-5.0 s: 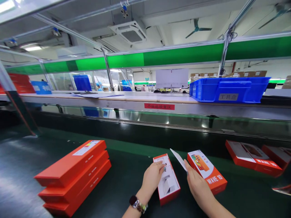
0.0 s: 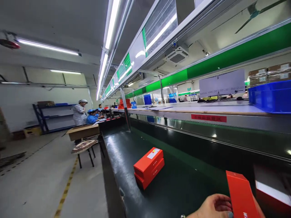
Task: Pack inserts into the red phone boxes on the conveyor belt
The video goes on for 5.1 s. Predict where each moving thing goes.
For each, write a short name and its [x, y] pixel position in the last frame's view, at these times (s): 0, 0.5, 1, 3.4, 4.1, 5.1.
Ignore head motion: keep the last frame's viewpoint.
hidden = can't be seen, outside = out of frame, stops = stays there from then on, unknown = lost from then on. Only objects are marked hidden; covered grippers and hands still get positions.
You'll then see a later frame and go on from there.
red phone box lid: [243, 195] [250, 206] outside outside stops
red phone box base: [232, 197] [239, 201] [250, 208] [263, 166] stops
red phone box lid: [149, 161] [149, 161] [149, 161] [245, 204] [236, 215] outside
red phone box base: hidden hidden hidden hidden [221, 203] [231, 212]

